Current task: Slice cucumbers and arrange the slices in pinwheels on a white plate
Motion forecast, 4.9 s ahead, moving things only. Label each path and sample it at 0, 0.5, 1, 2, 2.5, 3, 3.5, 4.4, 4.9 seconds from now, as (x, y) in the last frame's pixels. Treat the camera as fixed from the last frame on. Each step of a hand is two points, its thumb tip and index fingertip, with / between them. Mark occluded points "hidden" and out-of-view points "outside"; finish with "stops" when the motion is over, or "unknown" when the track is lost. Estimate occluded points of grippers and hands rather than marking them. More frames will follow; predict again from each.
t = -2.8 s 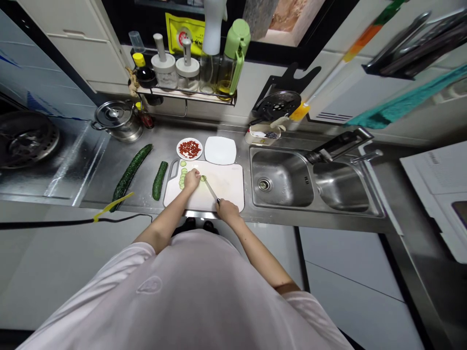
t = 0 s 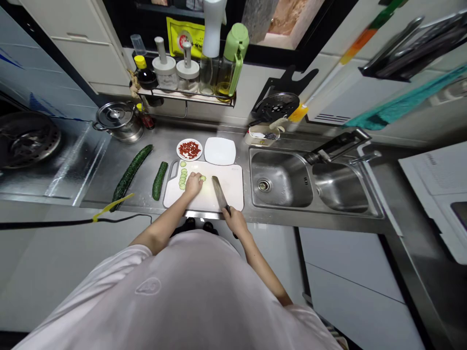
cucumber slice: (204, 178) (203, 178) (194, 188) (182, 188) (182, 188) (182, 188) hidden hidden hidden
cucumber slice: (182, 164) (182, 164) (182, 164) (182, 164) (183, 163) (184, 164) (201, 177) stops
left hand: (201, 180)/(203, 177) (203, 179)/(203, 177) (194, 189)/(192, 189) (180, 187)/(179, 185) (184, 165)/(182, 162) (184, 166)/(183, 163) (201, 174)/(203, 174) stops

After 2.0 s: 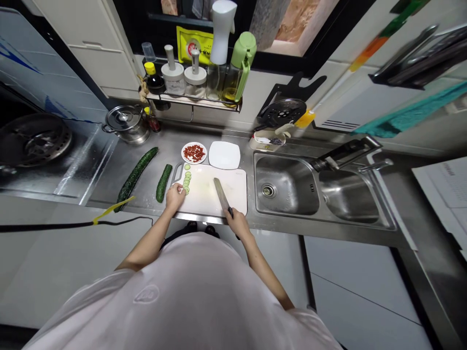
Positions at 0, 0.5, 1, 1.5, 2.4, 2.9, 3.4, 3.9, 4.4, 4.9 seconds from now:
cucumber slice: (188, 166) (187, 166) (188, 167) (205, 180) stops
left hand: (184, 190)/(182, 188) (188, 168)/(186, 165) (188, 169)/(187, 166) (205, 177)/(206, 178) stops

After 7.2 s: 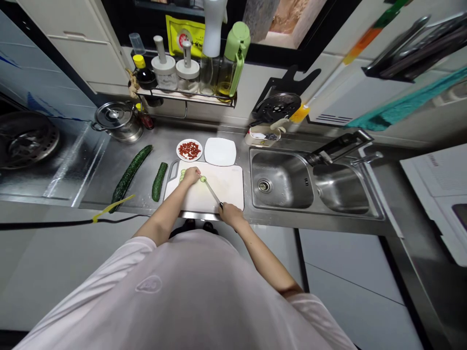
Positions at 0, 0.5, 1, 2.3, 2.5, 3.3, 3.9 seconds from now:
kitchen knife with black handle: (215, 195) (215, 196) (217, 203) (226, 199) (232, 198) (241, 194) (243, 187)
cucumber slice: (203, 179) (203, 179) (203, 180) (195, 196) (183, 196) (181, 191) (183, 190)
left hand: (200, 177)/(200, 174) (200, 177)/(200, 175) (199, 176)/(201, 173) (193, 195)/(192, 194) (182, 195)/(181, 193) (181, 191)/(183, 189) (206, 170)/(201, 165)
right hand: (220, 207)/(223, 210) (217, 204)/(220, 206) (219, 208)/(222, 211) (227, 207)/(229, 211) (232, 205)/(233, 210) (240, 200)/(244, 202) (241, 199)/(246, 201)

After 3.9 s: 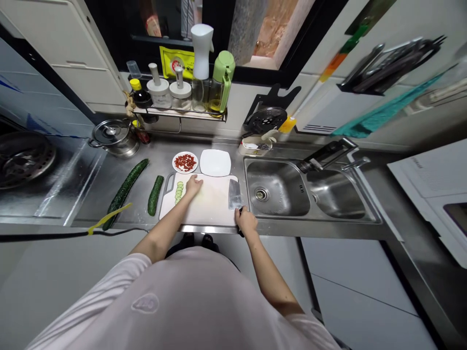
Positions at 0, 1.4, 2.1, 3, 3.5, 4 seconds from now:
white square plate: (215, 162) (217, 164) (213, 177) (207, 194) stops
left hand: (202, 181)/(197, 176) (206, 171)/(205, 170) (200, 185)/(197, 185) (195, 206)/(189, 207) stops
right hand: (237, 209)/(243, 211) (243, 202)/(244, 198) (227, 184)/(228, 187) (218, 205)/(220, 205) stops

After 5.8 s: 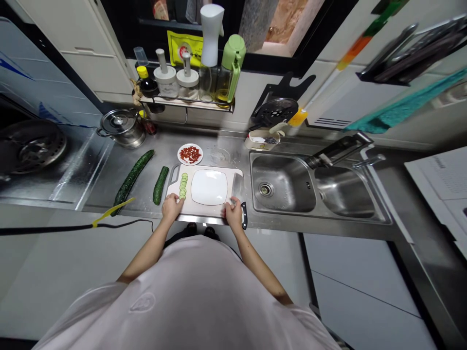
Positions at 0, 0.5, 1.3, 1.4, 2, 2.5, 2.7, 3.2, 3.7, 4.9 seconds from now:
cucumber slice: (182, 197) (182, 197) (198, 180) (204, 174) (206, 174) (208, 173) (208, 174) (207, 170) (210, 172) (210, 174)
left hand: (182, 199)/(178, 199) (182, 199)/(179, 199) (197, 178)/(194, 177) (203, 173)/(199, 170) (202, 168)/(201, 165) (203, 170)/(208, 183) (204, 169)/(207, 176) (209, 174)/(206, 168) (211, 174)/(209, 171) (210, 175)/(209, 172)
right hand: (227, 203)/(231, 198) (228, 204)/(231, 199) (220, 183)/(219, 182) (215, 174)/(215, 173) (210, 171)/(209, 172) (213, 170)/(211, 171) (212, 172)/(209, 173) (213, 175)/(211, 176) stops

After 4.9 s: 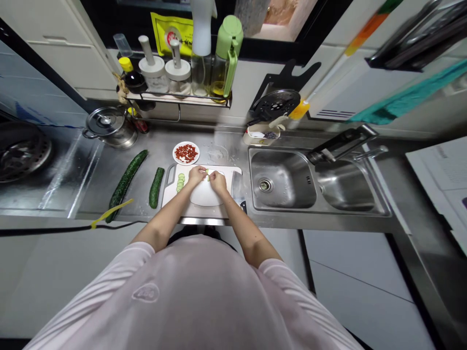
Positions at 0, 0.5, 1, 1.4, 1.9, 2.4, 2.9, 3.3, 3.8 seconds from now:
left hand: (207, 174)/(206, 171) (205, 174)/(206, 170) (205, 175)/(207, 170) (204, 175)/(207, 171) (204, 175)/(206, 171) (204, 185)/(205, 180) (189, 194)/(190, 190) (178, 198)/(175, 195) (179, 197)/(176, 197)
right hand: (212, 176)/(210, 177) (211, 176)/(210, 177) (211, 176)/(211, 177) (211, 176)/(211, 177) (211, 178)/(210, 178) (209, 187)/(208, 187) (208, 192)/(207, 192) (209, 194)/(208, 194) (214, 195)/(212, 195)

